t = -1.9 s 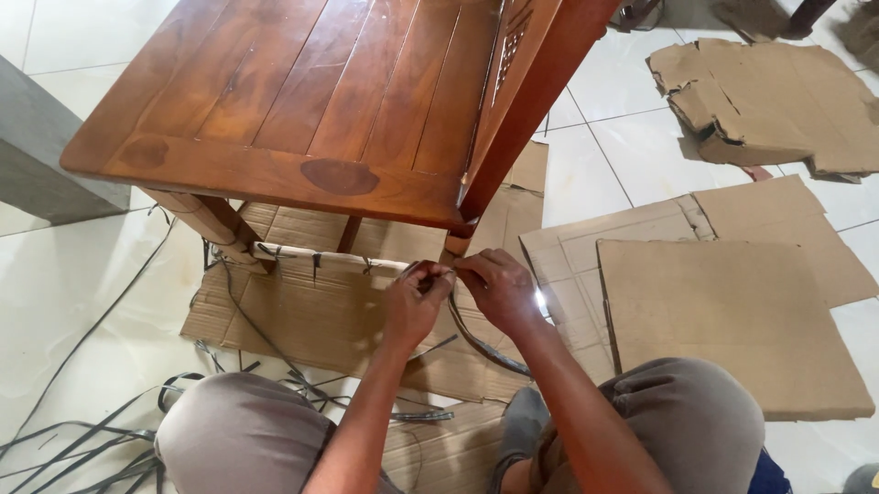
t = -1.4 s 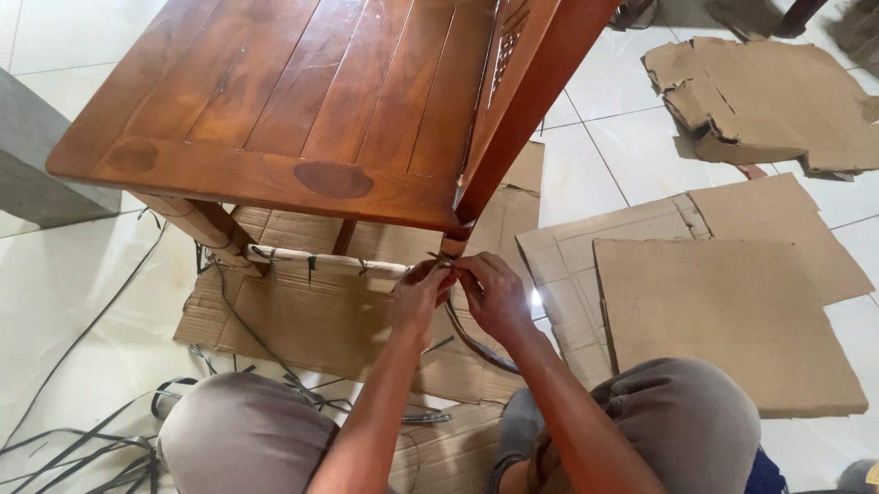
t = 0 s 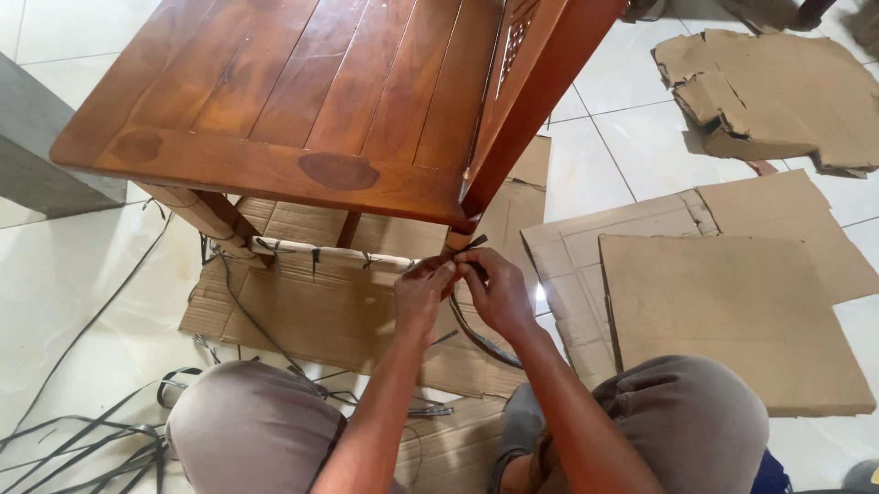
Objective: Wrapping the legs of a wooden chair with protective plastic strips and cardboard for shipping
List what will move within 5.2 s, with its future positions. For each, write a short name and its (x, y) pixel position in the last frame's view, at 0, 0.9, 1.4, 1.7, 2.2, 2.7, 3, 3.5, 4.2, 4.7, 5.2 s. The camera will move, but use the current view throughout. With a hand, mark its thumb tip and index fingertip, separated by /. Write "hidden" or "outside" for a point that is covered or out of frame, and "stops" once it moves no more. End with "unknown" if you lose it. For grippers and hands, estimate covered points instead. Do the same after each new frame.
black plastic strip with frayed ends: (463, 251) (454, 254) (453, 257) (446, 259) (457, 264) (469, 253) stops
black plastic tie strip: hidden hidden hidden hidden hidden hidden (413, 336) (488, 296) (491, 298) stops
left hand: (453, 268)/(449, 264) (440, 258)/(443, 250) (443, 251)/(439, 252) (437, 256)/(435, 254) (468, 248)/(451, 255) (418, 343)/(416, 339) (412, 344)/(411, 347) (490, 307)/(485, 308) stops
right hand: (464, 265)/(461, 260) (476, 262)/(475, 261) (461, 277)/(467, 292) (452, 284)/(457, 301) (461, 312)/(466, 322) (466, 356)/(467, 351) (464, 362)/(464, 358) (506, 302)/(494, 305) (499, 306)/(493, 311) (495, 307)/(492, 310) (507, 304)/(503, 310)

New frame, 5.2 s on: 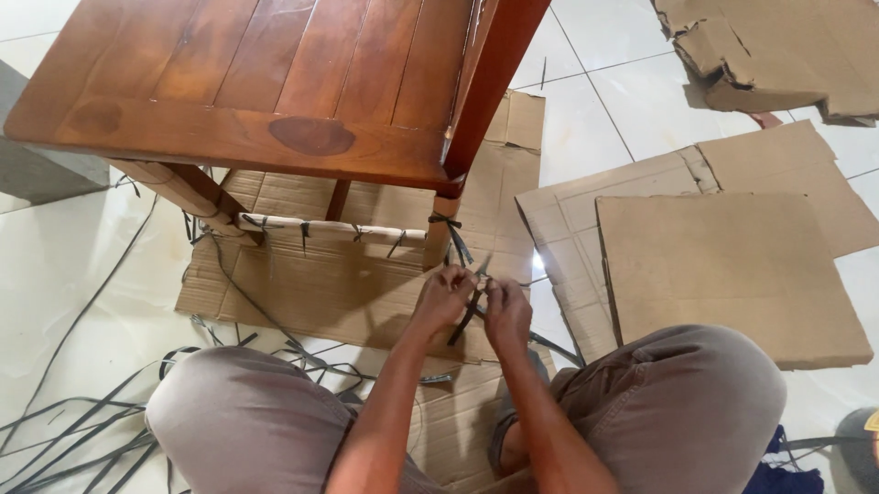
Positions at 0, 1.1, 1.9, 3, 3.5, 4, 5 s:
black plastic tie strip: (481, 281) (595, 263) (459, 283) (447, 227) (435, 237) (438, 285) (442, 276)
thin black plastic strip: hidden (398, 317) (364, 319) stops
left hand: (474, 281)/(472, 285) (400, 336)/(397, 338) (456, 283)/(455, 285) (429, 250)/(434, 238) (418, 260)/(416, 258) (437, 291)/(433, 285) (446, 292)/(443, 285)
right hand: (494, 283)/(491, 289) (602, 256)/(595, 263) (474, 296)/(475, 299) (464, 226)/(464, 229) (475, 245)/(472, 248) (445, 298)/(447, 304) (453, 275)/(453, 270)

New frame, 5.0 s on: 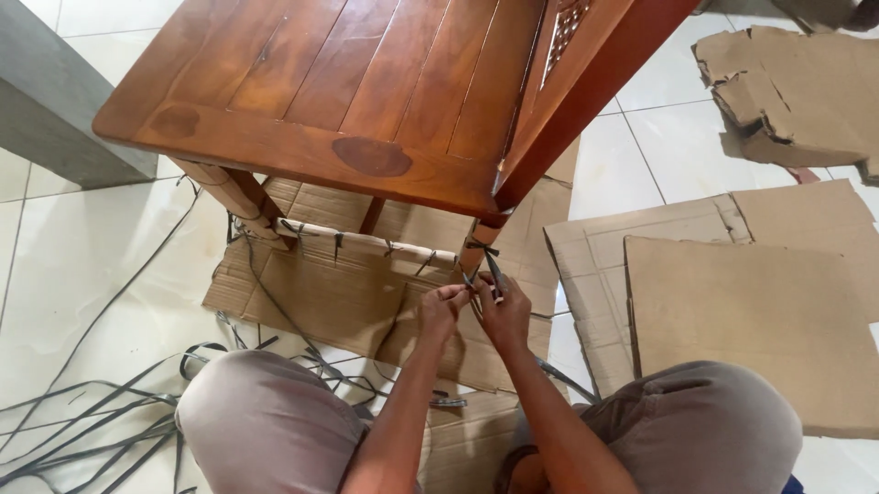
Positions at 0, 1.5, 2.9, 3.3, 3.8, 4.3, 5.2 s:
left hand: (471, 298)/(468, 291) (459, 292)/(461, 290) (473, 283)/(473, 281) (467, 293)/(464, 283) (444, 280)/(442, 282) (459, 288)/(464, 281) (464, 294)/(465, 287)
right hand: (480, 282)/(481, 277) (471, 297)/(464, 288) (476, 289)/(476, 285) (476, 297)/(472, 287) (490, 281)/(494, 285) (504, 255)/(507, 264) (504, 251)/(505, 250)

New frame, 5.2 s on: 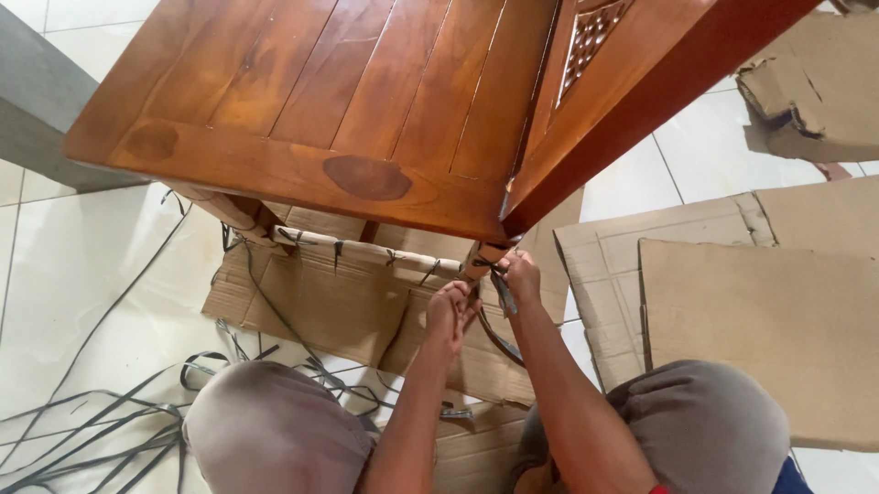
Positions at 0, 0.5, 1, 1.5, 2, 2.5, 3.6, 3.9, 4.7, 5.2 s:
black plastic tie strip: (477, 274) (476, 313) (467, 321) (466, 318) (468, 316) (465, 305) stops
left hand: (463, 298)/(463, 291) (478, 308)/(474, 304) (468, 311)/(468, 309) (466, 314)/(469, 306) (465, 314)/(468, 308) (463, 295)/(465, 293) (463, 292)/(461, 292) (468, 299)/(467, 298) (456, 296)/(457, 292) (452, 292)/(454, 287)
right hand: (504, 253)/(504, 253) (494, 293)/(495, 298) (477, 316)/(469, 322) (473, 297)/(474, 299) (482, 299)/(476, 298) (474, 300)/(472, 295) (469, 305)/(465, 297) (472, 303)/(469, 295) (470, 302)/(471, 298) (479, 296)/(490, 302)

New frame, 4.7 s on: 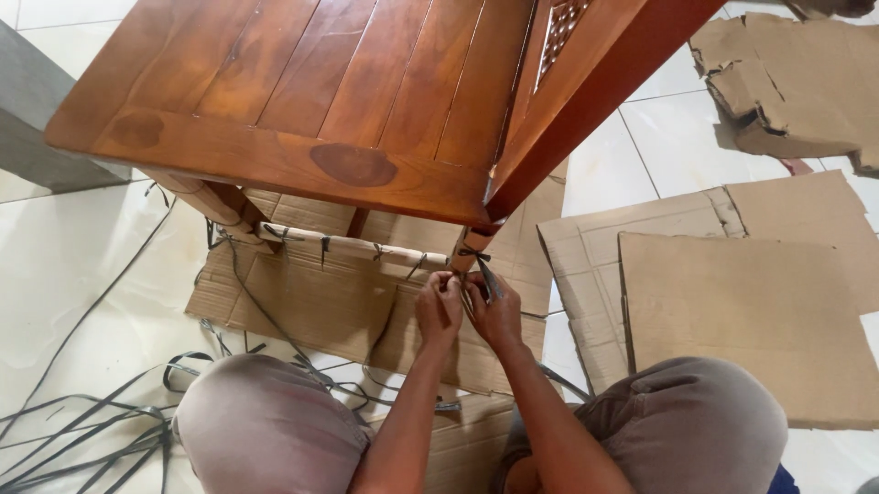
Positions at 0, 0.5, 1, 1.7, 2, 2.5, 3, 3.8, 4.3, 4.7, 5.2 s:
thin black plastic strip: (387, 321) (387, 321) (387, 321) (387, 321) (387, 321) (387, 321) (387, 321) (356, 328) (398, 354) (415, 367) (399, 373)
long folded black plastic strip: (446, 406) (446, 406) (446, 406) (446, 406) (406, 394) (410, 309) (416, 319) (395, 321) (361, 350) stops
left hand: (452, 281)/(453, 277) (448, 277)/(450, 273) (448, 276)/(449, 274) (402, 280)/(398, 278) (377, 289)/(372, 287) (399, 303)/(397, 302) (445, 326)/(442, 318) (386, 352)/(382, 341) (437, 323)/(431, 316) (452, 335)/(447, 323) (448, 322)/(449, 321)
right hand: (466, 285)/(467, 281) (475, 279)/(486, 285) (484, 281)/(490, 288) (453, 349)/(457, 348) (445, 395)/(447, 383) (458, 338)/(457, 340) (456, 339)/(456, 343) (452, 360)/(454, 355) (453, 337)/(455, 339) (454, 315)/(460, 324) (450, 324)/(445, 332)

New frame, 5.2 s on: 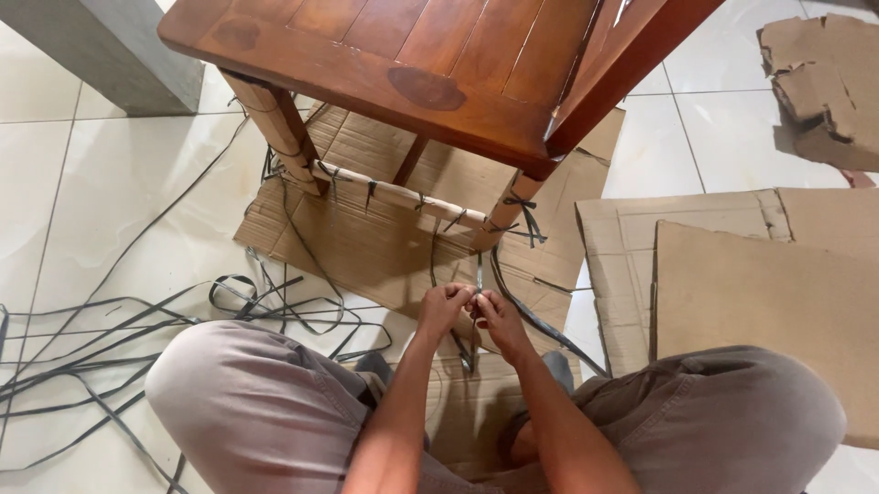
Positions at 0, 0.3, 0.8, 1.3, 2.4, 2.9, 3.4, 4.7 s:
thin black plastic strip: (479, 281) (469, 285) (461, 284) (462, 286) (479, 285) (550, 267) (555, 261) (460, 163)
left hand: (475, 293)/(475, 293) (475, 298)/(474, 295) (473, 298)/(475, 296) (472, 299)/(474, 300) (459, 290)/(461, 288) (402, 275)/(401, 273) (415, 298)/(403, 288) (465, 257)/(464, 261)
right hand: (477, 296)/(471, 302) (479, 297)/(470, 304) (479, 301)/(467, 305) (479, 301)/(467, 307) (496, 301)/(490, 288) (555, 268)/(546, 269) (555, 266)/(554, 272) (518, 243)/(529, 250)

